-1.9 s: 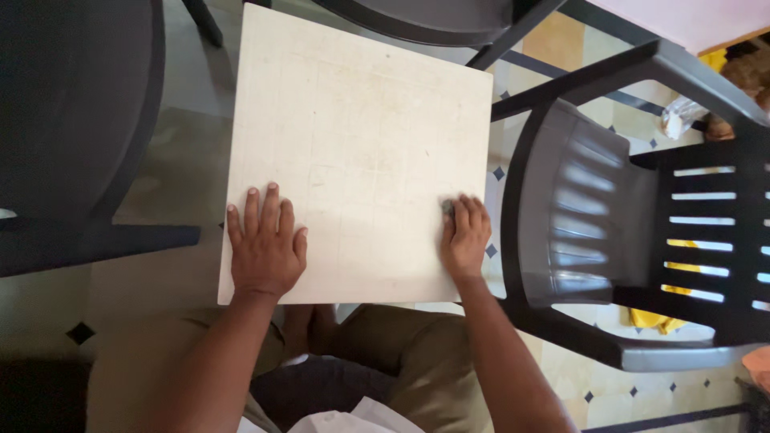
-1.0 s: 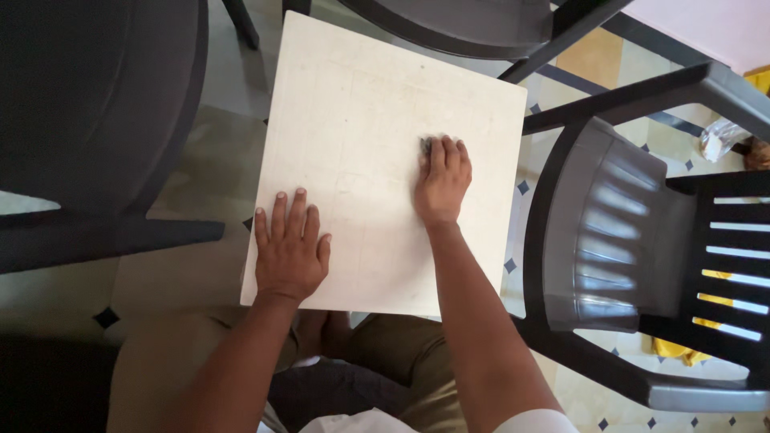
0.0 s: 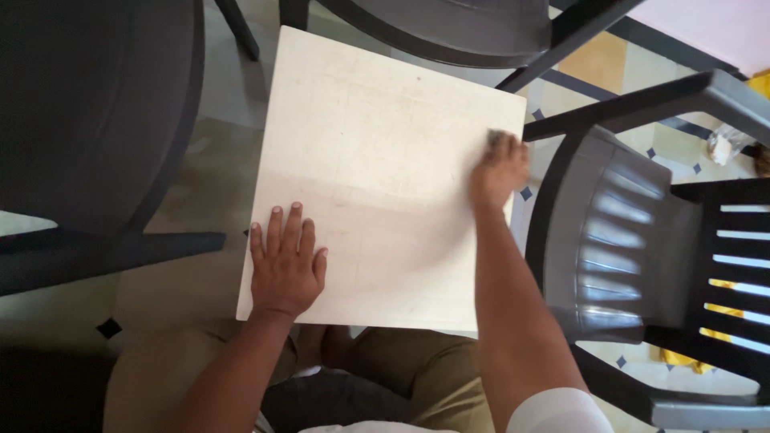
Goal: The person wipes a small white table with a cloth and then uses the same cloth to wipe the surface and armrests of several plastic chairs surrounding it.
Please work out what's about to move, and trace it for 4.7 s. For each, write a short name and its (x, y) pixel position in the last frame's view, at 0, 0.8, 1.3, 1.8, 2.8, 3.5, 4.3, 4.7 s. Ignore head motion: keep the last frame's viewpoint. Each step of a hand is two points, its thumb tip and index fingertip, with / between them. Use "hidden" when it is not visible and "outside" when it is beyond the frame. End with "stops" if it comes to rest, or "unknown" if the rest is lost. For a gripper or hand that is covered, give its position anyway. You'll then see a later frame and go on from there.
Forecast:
small dark grey cloth: (497, 141) (382, 118) (319, 154) (311, 75) (423, 100) (475, 249) (317, 190) (288, 88)
left hand: (322, 250)/(307, 222) (324, 252)/(309, 223) (325, 250)/(310, 221) (324, 251)/(311, 223) (323, 250)/(309, 222) (324, 252)/(310, 224) (286, 251)/(265, 222) (288, 253)/(267, 222)
right hand: (489, 149)/(500, 131) (378, 130)/(383, 104) (318, 169)/(311, 144) (307, 96)/(291, 63) (408, 121)/(405, 98) (454, 263)/(455, 237) (312, 208)/(297, 189) (284, 113)/(273, 86)

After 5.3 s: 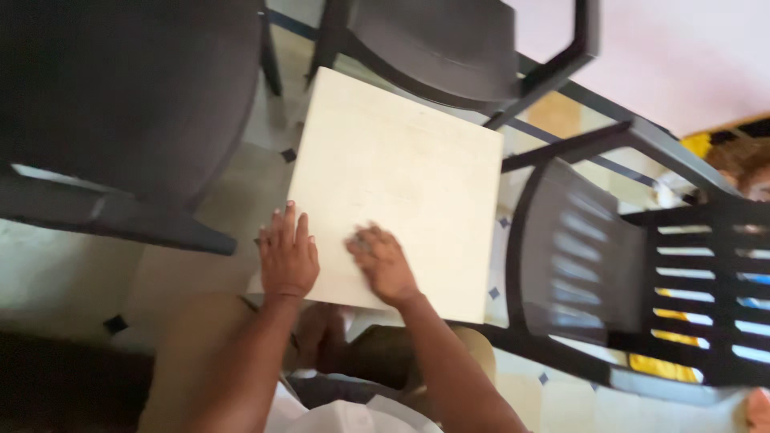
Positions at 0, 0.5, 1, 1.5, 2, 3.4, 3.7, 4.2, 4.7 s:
small dark grey cloth: (362, 242) (470, 266) (481, 177) (485, 145) (426, 214) (396, 247) (393, 248) (420, 251) (459, 255)
left hand: (312, 241)/(303, 215) (347, 249)/(335, 224) (350, 251)/(338, 219) (350, 249)/(339, 218) (349, 250)/(337, 219) (345, 244)/(338, 217) stops
right hand: (364, 260)/(353, 240) (455, 273)/(460, 254) (472, 184)/(474, 166) (468, 154)/(476, 134) (419, 226)/(415, 207) (386, 260)/(381, 239) (386, 262)/(380, 241) (417, 268)/(412, 247) (447, 259)/(465, 242)

